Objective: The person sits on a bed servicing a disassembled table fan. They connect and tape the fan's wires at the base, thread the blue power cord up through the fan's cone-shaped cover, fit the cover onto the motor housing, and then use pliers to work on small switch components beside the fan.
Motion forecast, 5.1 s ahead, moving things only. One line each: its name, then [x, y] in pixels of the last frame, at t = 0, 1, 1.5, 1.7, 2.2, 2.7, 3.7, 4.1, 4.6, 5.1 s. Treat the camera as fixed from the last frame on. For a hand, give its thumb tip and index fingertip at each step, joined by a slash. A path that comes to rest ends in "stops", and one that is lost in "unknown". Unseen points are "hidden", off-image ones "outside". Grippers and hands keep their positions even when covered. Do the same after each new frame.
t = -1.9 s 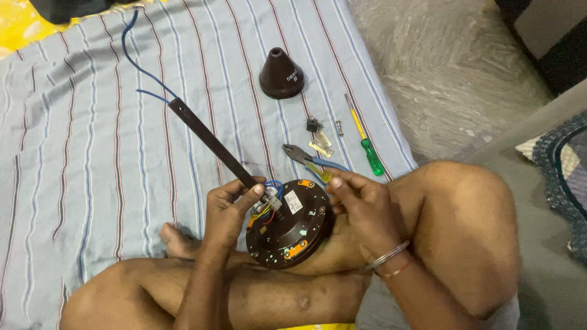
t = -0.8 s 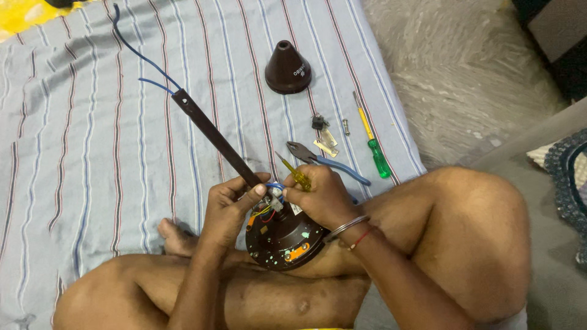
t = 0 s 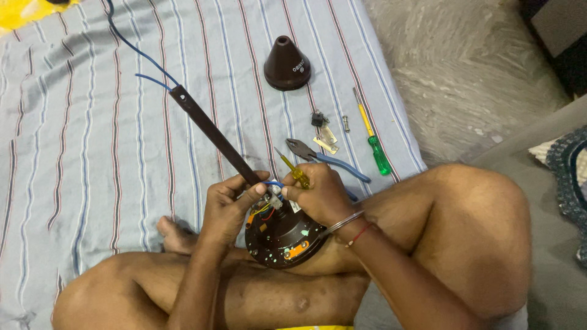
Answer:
brown fan motor with rod: [283, 227] [285, 227] [287, 216] [286, 215] [285, 221] stops
yellow tester screwdriver: [294, 171] [295, 173] [325, 173] [321, 203] [309, 198] stops
blue power cord: [139, 52] [153, 51] [146, 49] [144, 49] [135, 51] [124, 56] [126, 53] stops
left hand: [264, 187]/[268, 176] [268, 187]/[271, 177] [264, 178]/[274, 165] [262, 178]/[284, 172] [261, 182]/[284, 177] [267, 181]/[282, 183] stops
right hand: [283, 193]/[289, 187] [285, 193]/[290, 187] [324, 185]/[329, 163] [324, 210]/[328, 190] [312, 207]/[309, 192] [313, 206]/[307, 194] [315, 209]/[310, 197] stops

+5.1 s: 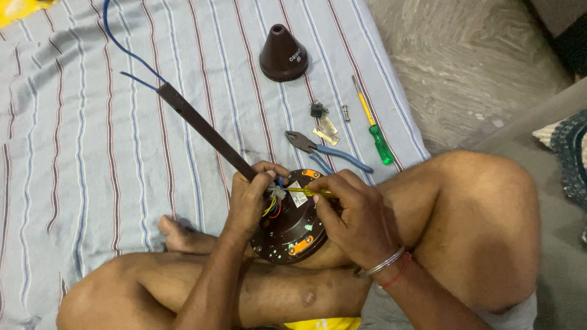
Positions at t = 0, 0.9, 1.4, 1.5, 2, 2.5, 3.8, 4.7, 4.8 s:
blue power cord: [120, 48] [116, 48] [118, 48] [118, 49] [117, 49] [120, 49] [123, 53] [130, 55] [134, 55]
right hand: [318, 199]/[314, 189] [313, 190]/[313, 184] [311, 188]/[307, 171] [313, 186]/[306, 170] [309, 183]/[308, 174] [312, 186]/[306, 172] [310, 187]/[309, 180] stops

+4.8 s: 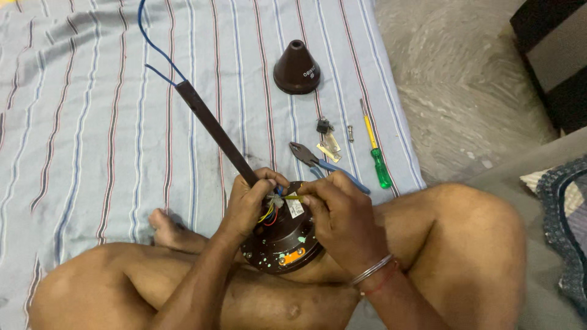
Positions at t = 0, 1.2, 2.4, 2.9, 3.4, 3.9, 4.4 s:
brown fan motor with rod: [282, 228] [291, 228] [301, 231] [298, 229] [280, 212] [284, 219] [283, 225]
yellow tester screwdriver: [298, 197] [303, 199] [298, 200] [300, 198] [296, 185] [319, 175] [342, 165]
blue power cord: [151, 44] [179, 50] [217, 56] [206, 56] [156, 52] [162, 35] [173, 33]
left hand: [271, 180]/[285, 187] [280, 183]/[295, 187] [294, 180]/[307, 187] [287, 183]/[301, 187] [265, 179]/[278, 183] [259, 176]/[259, 172] [261, 180]/[263, 176]
right hand: [307, 196]/[304, 189] [314, 194]/[319, 190] [319, 201]/[318, 195] [314, 195]/[316, 190] [300, 181]/[302, 178] [307, 163]/[308, 156] [282, 182]/[283, 183]

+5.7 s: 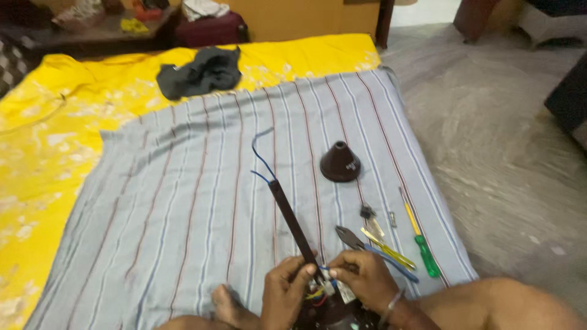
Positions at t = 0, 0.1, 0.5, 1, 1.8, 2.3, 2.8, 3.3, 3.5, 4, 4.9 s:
brown fan motor with rod: [330, 304] [324, 295] [324, 309] [329, 314] [330, 316] [328, 314] [330, 317] [329, 318] [330, 317] [329, 299] [297, 252]
blue power cord: [255, 151] [255, 151] [243, 147] [233, 141] [240, 141] [237, 135] [238, 135] [239, 133] [238, 134] [229, 155] [238, 191]
left hand: [312, 269]/[314, 260] [311, 268]/[312, 257] [260, 205]/[261, 193] [255, 174]/[259, 177] [259, 173]/[260, 180] [255, 176]/[256, 181] [255, 178]/[256, 185] [258, 177]/[258, 186] [257, 176]/[259, 182] [274, 211]/[292, 220] [284, 214]/[291, 216]
right hand: [332, 274]/[332, 271] [329, 271]/[331, 268] [323, 269]/[326, 266] [316, 267]/[316, 262] [315, 275]/[316, 268] [307, 277]/[313, 274] [302, 289]/[312, 266] [304, 282]/[313, 268] [303, 281]/[312, 264] [345, 273]/[351, 266] [323, 266]/[319, 245]

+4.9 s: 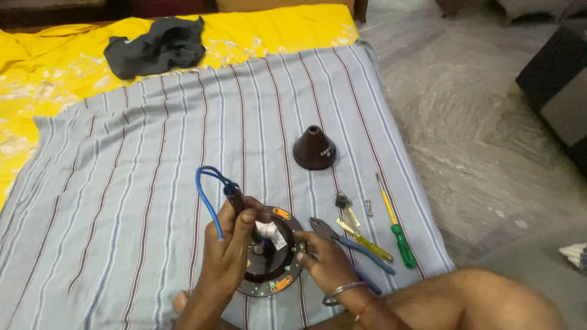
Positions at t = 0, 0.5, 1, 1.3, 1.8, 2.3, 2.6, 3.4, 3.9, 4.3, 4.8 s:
brown fan motor with rod: [266, 250] [266, 254] [271, 253] [267, 250] [262, 250] [263, 251] [250, 280] stops
brown cone-shaped fan cover: [314, 148] [314, 148] [314, 148] [314, 148] [315, 152] [352, 143] [375, 176] [306, 150] [284, 175] [255, 194] [242, 198]
blue power cord: [200, 183] [280, 153] [317, 150] [320, 145] [345, 140] [308, 135] [280, 127] [299, 134] hidden hidden hidden
left hand: [250, 209]/[260, 210] [264, 228]/[263, 210] [273, 234]/[271, 221] [280, 235]/[275, 217] [292, 241]/[288, 222] [282, 230]/[271, 207] [249, 215]/[237, 188] [269, 158]/[273, 141] [293, 174]/[291, 158] [303, 176]/[302, 148] [298, 174]/[298, 153]
right hand: [298, 257]/[294, 235] [309, 261]/[306, 237] [314, 258]/[313, 234] [341, 184]/[342, 172] [334, 142]/[337, 135] [398, 144]/[386, 146] [417, 173]/[399, 171] [375, 126]/[358, 130] [355, 139]/[339, 141] [327, 156]/[321, 141] [316, 168]/[311, 151]

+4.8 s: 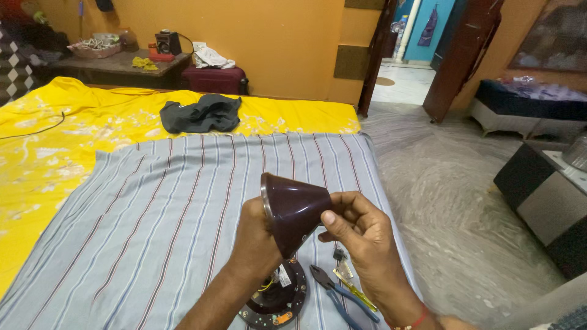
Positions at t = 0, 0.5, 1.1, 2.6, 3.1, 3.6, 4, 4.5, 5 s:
brown cone-shaped fan cover: [294, 210] [301, 203] [296, 207] [283, 216] [281, 215] [280, 214] [283, 226] [271, 215] [257, 213]
blue power cord: hidden hidden hidden hidden hidden hidden [331, 194] [322, 197] [309, 188]
left hand: [314, 217]/[315, 202] [307, 210]/[308, 201] [312, 219]/[311, 203] [306, 222]/[306, 203] [302, 217]/[308, 202] [300, 214]/[300, 201] [281, 224]/[279, 205] [279, 220]/[279, 213] [285, 213]/[282, 191]
right hand: [327, 215]/[323, 204] [332, 211]/[325, 206] [332, 212]/[327, 206] [326, 218]/[323, 203] [321, 214]/[319, 196] [329, 203]/[324, 199] [344, 189]/[337, 192] [333, 188]/[325, 190] [292, 206]/[308, 170]

